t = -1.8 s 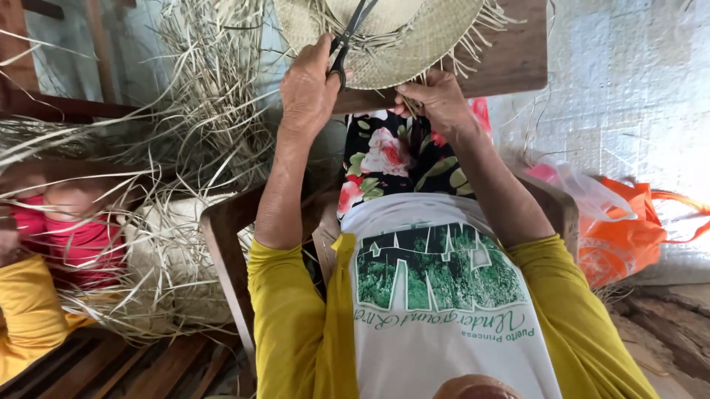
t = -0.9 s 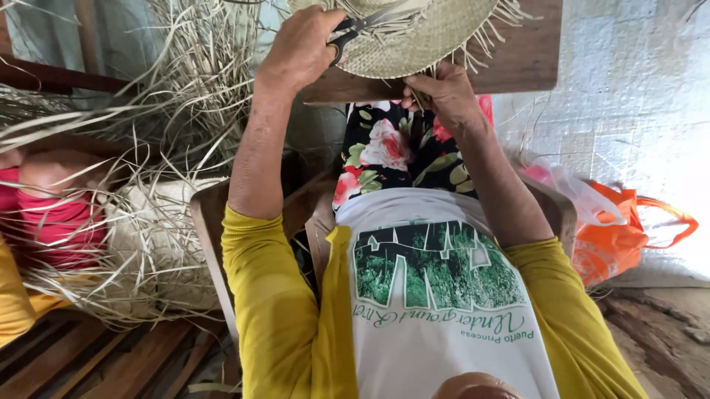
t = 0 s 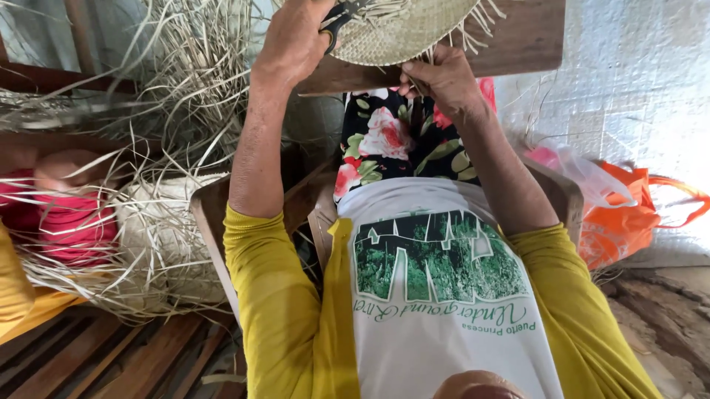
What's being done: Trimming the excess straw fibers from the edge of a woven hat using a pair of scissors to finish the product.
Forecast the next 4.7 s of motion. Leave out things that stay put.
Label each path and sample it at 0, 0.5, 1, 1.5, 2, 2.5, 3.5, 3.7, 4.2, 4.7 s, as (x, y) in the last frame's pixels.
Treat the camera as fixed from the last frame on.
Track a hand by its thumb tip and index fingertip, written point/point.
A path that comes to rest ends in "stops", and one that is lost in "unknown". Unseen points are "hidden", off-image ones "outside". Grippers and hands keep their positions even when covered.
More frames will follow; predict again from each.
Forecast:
black-handled scissors: (341, 14) (392, 42) (387, 33) (366, 67) (354, 81) (359, 69) (356, 64) (357, 65) (363, 65) (344, 73)
woven straw hat: (397, 24) (379, 22) (382, 23) (366, 24) (365, 26) (370, 36) (373, 32) (374, 36) (374, 45) hidden
left hand: (323, 32)/outside (386, 51)/(401, 10) (393, 37)/(394, 14) (364, 110)/(343, 101) (343, 119)/(324, 117) (346, 103)/(322, 104) (338, 93)/(318, 100) (346, 95)/(315, 104) (349, 88)/(330, 100) (330, 102)/(314, 114)
right hand: (403, 64)/(412, 71) (403, 52)/(402, 56) (404, 49)/(409, 51) (410, 45)/(410, 49) (412, 42)/(416, 51) (413, 43)/(414, 52) (410, 42)/(411, 53) (410, 45)/(409, 53) (409, 48)/(414, 45) (416, 43)/(413, 55)

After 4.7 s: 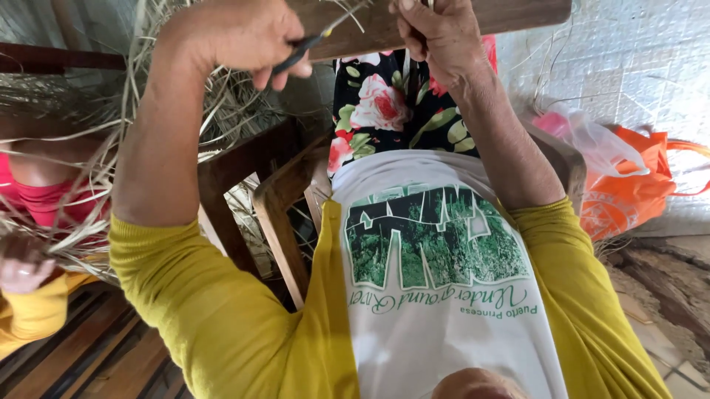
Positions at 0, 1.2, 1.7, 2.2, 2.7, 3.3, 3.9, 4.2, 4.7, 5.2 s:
black-handled scissors: (319, 37) (335, 34) (348, 29) (341, 30) (332, 40) (341, 29) (354, 40) (334, 73) outside outside
left hand: (307, 70)/(289, 84) (321, 63)/(296, 79) (334, 61)/(320, 69) (320, 63)/(316, 69) (317, 76)/(304, 84) (328, 63)/(313, 72) (336, 64)/(339, 69) (327, 99)/(322, 102) outside outside
right hand: outside/(397, 12) (392, 11)/(387, 24) (390, 15)/(385, 25) (397, 19)/(398, 31) (400, 0)/(422, 17) (393, 10)/(388, 24) (403, 29)/(403, 52) (410, 88)/(410, 98) outside (372, 20)/(387, 9)

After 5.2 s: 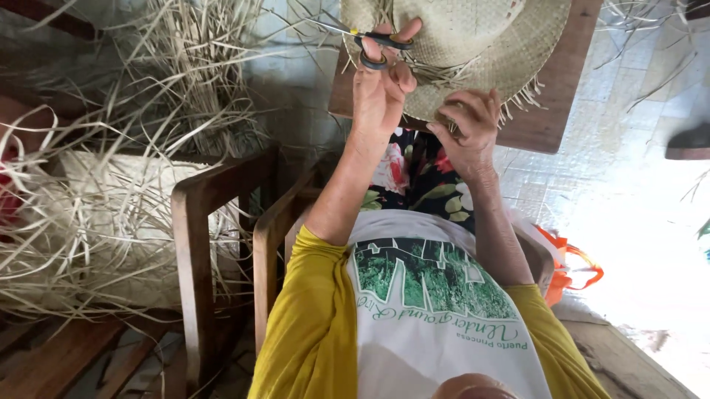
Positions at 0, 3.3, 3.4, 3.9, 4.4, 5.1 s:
black-handled scissors: (362, 35) (419, 103) (419, 102) (418, 109) (404, 163) (421, 141)
woven straw hat: (460, 42) (445, 107) (444, 106) (446, 114) (419, 106) (422, 103)
left hand: (367, 52)/(390, 27) (434, 101)/(437, 89) (437, 104)/(439, 89) (438, 124)/(422, 114) (389, 189)/(364, 184) (410, 166)/(383, 164)
right hand: (426, 118)/(440, 114) (473, 111)/(465, 105) (467, 108)/(456, 109) (446, 131)/(441, 135) (446, 129)/(446, 135) (443, 128)/(447, 140)

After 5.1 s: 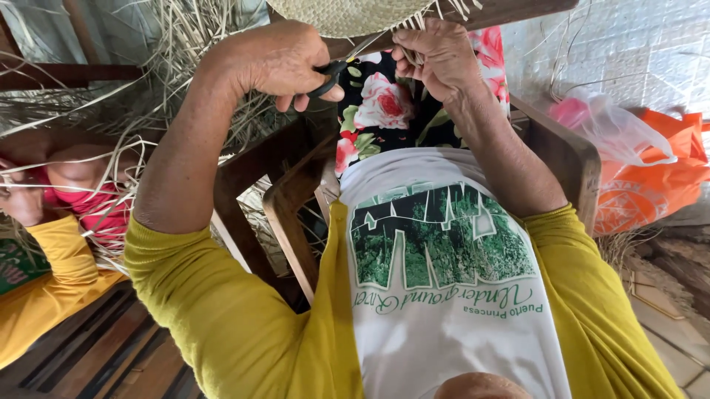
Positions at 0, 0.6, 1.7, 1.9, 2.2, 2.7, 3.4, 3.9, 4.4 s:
left hand: (341, 98)/(310, 106) (335, 95)/(310, 102) (326, 109)/(298, 115) (335, 106)/(303, 112) (332, 107)/(307, 115) (336, 91)/(320, 100) (324, 107)/(301, 114) (325, 105)/(302, 117) (337, 91)/(309, 101)
right hand: (395, 34)/(404, 45) (396, 33)/(412, 45) (390, 32)/(400, 41) (388, 36)/(402, 46) (388, 35)/(398, 42) (380, 35)/(392, 45) (379, 37)/(390, 47) (379, 39)/(397, 52) (388, 33)/(393, 44)

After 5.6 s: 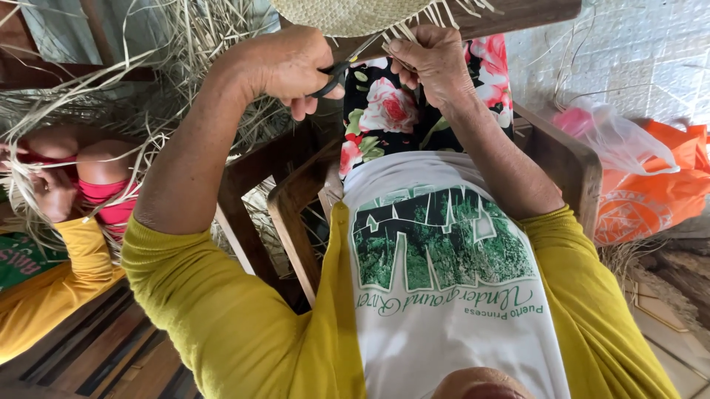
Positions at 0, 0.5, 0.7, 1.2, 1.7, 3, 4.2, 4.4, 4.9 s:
black-handled scissors: (347, 62) (351, 60) (350, 71) (348, 9) (356, 15) (354, 16) (341, 72) (345, 63) (341, 63)
woven straw hat: (353, 14) (356, 8) (356, 8) outside (349, 6) (362, 9) (350, 19) stops
left hand: (340, 96)/(321, 104) (345, 84)/(334, 94) (333, 99)/(326, 107) (367, 40)/(345, 8) (348, 33)/outside (373, 22)/outside (341, 106)/(308, 116) (345, 90)/(321, 101) (328, 95)/(323, 96)
right hand: (389, 41)/(397, 58) (391, 55)/(395, 67) (402, 19)/(425, 49) (473, 2)/(471, 31) (415, 29)/(421, 26) (385, 33)/(389, 38) (388, 39)/(395, 46) stops

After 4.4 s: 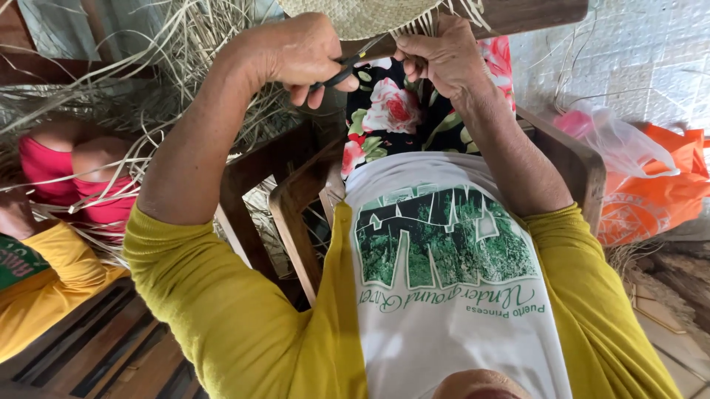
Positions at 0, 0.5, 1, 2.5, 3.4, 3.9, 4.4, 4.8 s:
black-handled scissors: (354, 60) (350, 60) (348, 73) (348, 72) (349, 73) (351, 74) (359, 62) (350, 77)
left hand: (353, 87)/(329, 98) (336, 92)/(331, 93) (339, 104)/(319, 111) (340, 107)/(322, 112) (344, 112)/(314, 118) (342, 109)/(314, 115) (351, 97)/(334, 106) (344, 114)/(326, 119)
right hand: (394, 39)/(400, 45) (397, 40)/(404, 47) (394, 41)/(403, 49) (397, 45)/(403, 53) (395, 46)/(415, 55) (393, 46)/(406, 53) (393, 49)/(402, 59) (407, 35)/(414, 55)

